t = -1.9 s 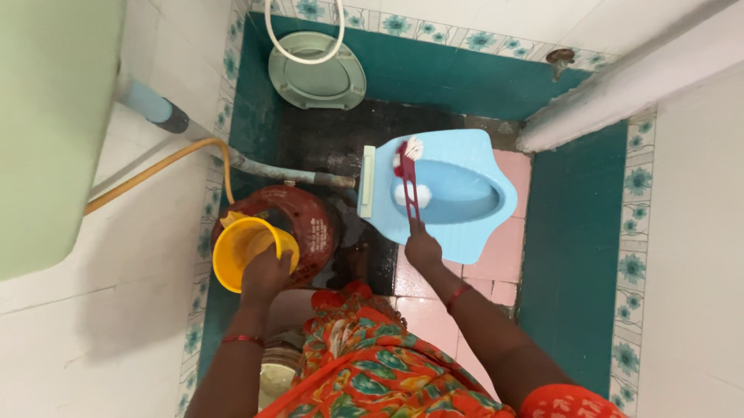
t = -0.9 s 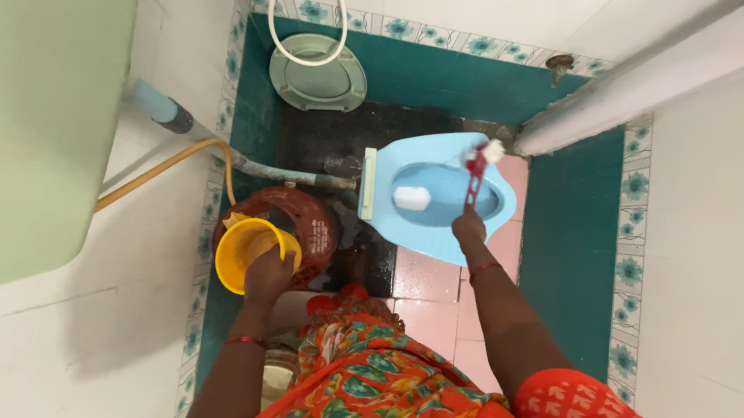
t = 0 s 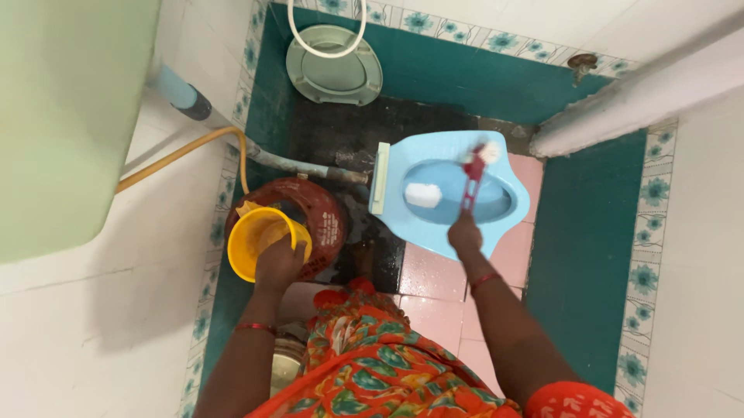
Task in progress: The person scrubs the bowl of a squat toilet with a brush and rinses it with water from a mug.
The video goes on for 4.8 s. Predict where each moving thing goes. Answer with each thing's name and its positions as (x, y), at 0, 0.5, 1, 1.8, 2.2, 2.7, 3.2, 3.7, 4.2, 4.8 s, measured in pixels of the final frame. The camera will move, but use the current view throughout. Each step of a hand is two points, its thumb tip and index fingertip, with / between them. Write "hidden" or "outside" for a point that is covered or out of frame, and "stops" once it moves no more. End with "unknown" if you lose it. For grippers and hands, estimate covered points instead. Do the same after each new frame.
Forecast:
maroon toilet brush with white bristles: (472, 185) (461, 164) (483, 191) (515, 219) (432, 241) (472, 264) (477, 283) (426, 282) (438, 281) (479, 256)
right hand: (458, 221)/(467, 207) (460, 206)/(465, 194) (467, 233)/(471, 210) (502, 251)/(509, 242) (460, 289)/(451, 270) (484, 302)/(480, 290) (501, 335)/(490, 313) (458, 335)/(445, 311) (454, 328)/(449, 311) (486, 295)/(486, 281)

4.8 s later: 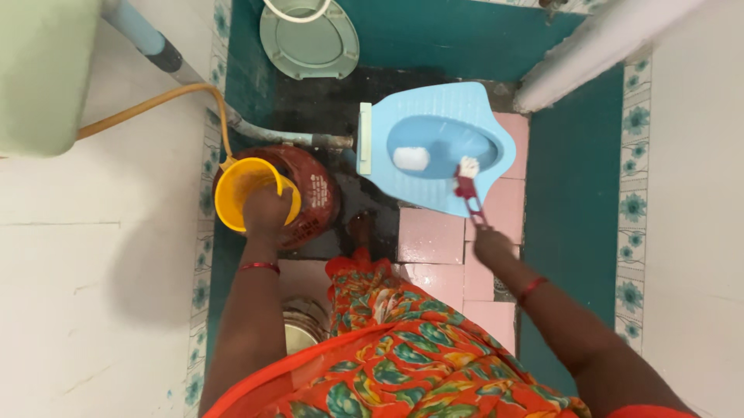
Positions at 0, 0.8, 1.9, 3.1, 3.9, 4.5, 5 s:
maroon toilet brush with white bristles: (471, 199) (471, 99) (406, 146) (481, 129) (486, 133) (490, 131) (418, 181)
right hand: (481, 235)/(480, 223) (466, 128)/(465, 122) (416, 193)/(417, 177) (471, 161)/(475, 157) (469, 159)/(473, 152) (477, 166)/(482, 159) (432, 222)/(431, 212)

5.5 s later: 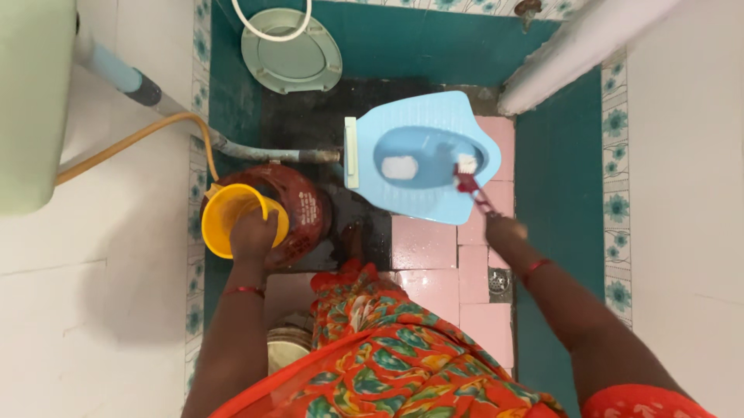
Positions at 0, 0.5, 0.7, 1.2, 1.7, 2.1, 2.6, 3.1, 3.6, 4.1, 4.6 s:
maroon toilet brush with white bristles: (478, 195) (440, 211) (475, 218) (431, 233) (405, 231) (474, 228) (386, 194) (401, 196) (415, 151) (428, 146) (402, 183)
right hand: (493, 222)/(493, 213) (471, 250)/(461, 234) (491, 259)/(487, 241) (465, 280)/(457, 262) (430, 276)/(428, 260) (486, 270)/(486, 253) (414, 242)/(406, 222) (426, 229)/(419, 219) (411, 164)/(411, 161) (429, 185)/(432, 165) (408, 209)/(410, 204)

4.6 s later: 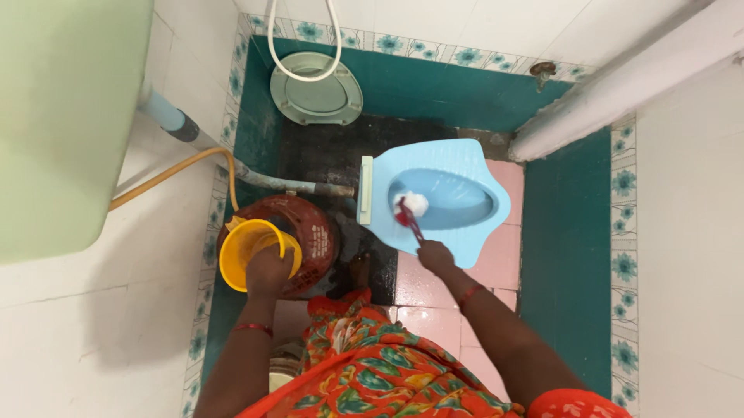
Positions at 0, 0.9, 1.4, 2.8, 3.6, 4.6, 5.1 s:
maroon toilet brush with white bristles: (413, 224) (403, 194) (477, 197) (484, 190) (472, 182) (408, 191) (443, 193)
right hand: (417, 250)/(419, 245) (422, 247)/(421, 230) (464, 226)/(470, 220) (464, 218)/(471, 214) (462, 219)/(468, 214) (421, 237)/(427, 225) (438, 235)/(446, 227)

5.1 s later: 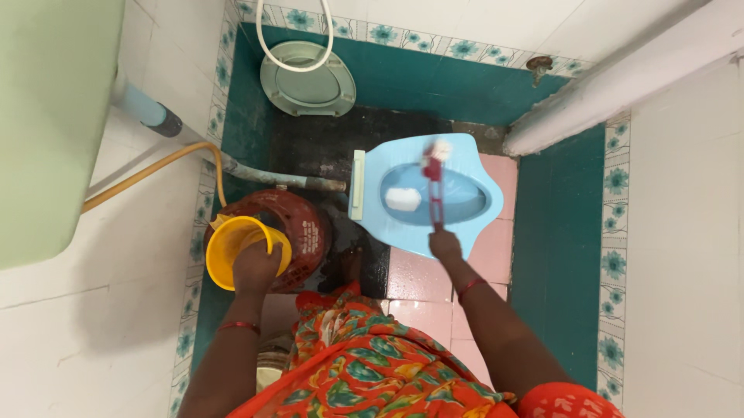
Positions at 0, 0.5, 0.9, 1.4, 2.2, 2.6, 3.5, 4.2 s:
maroon toilet brush with white bristles: (436, 189) (450, 187) (414, 201) (447, 235) (474, 165) (480, 220) (444, 264) (438, 274)
yellow plastic mug: (245, 251) (246, 252) (244, 251) (374, 228) (449, 208) (282, 222) outside outside
left hand: (280, 246)/(273, 250) (280, 245)/(273, 250) (280, 251)/(272, 248) (386, 231)/(395, 216) (463, 178)/(454, 171) (292, 239)/(287, 228) outside outside
right hand: (430, 231)/(438, 223) (435, 223)/(442, 221) (433, 242)/(431, 233) (473, 272)/(463, 266) (480, 232)/(475, 230) (474, 265)/(479, 258) (459, 309)/(458, 291) (443, 333)/(445, 312)

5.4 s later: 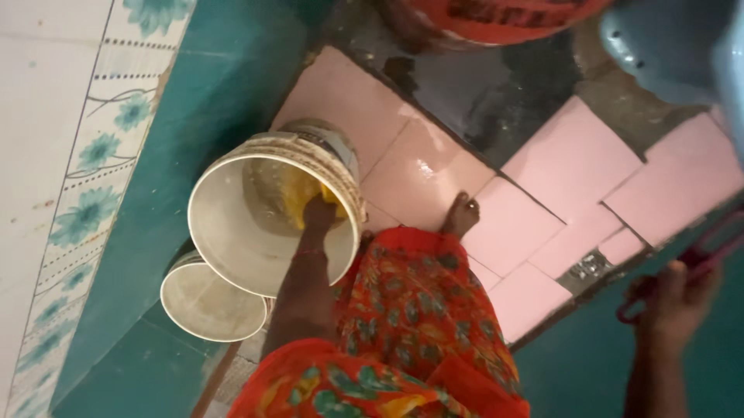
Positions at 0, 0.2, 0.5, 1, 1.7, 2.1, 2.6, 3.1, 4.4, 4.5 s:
maroon toilet brush with white bristles: (703, 255) (733, 197) (721, 179) (663, 187) outside outside outside outside (734, 277) (731, 278)
yellow plastic mug: (312, 197) (299, 201) (263, 236) (409, 162) (729, 115) (731, 95) outside outside outside outside
left hand: (336, 198)/(330, 194) (318, 212)/(304, 200) (290, 251)/(279, 238) (414, 197)/(417, 188) (725, 130)/(730, 121) outside outside outside outside outside
right hand: (673, 266)/(689, 262) (642, 256)/(662, 254) (624, 263)/(672, 250) (625, 259)/(631, 233) outside (716, 209)/(741, 178) outside outside (669, 336)/(679, 321) (662, 337)/(669, 322)

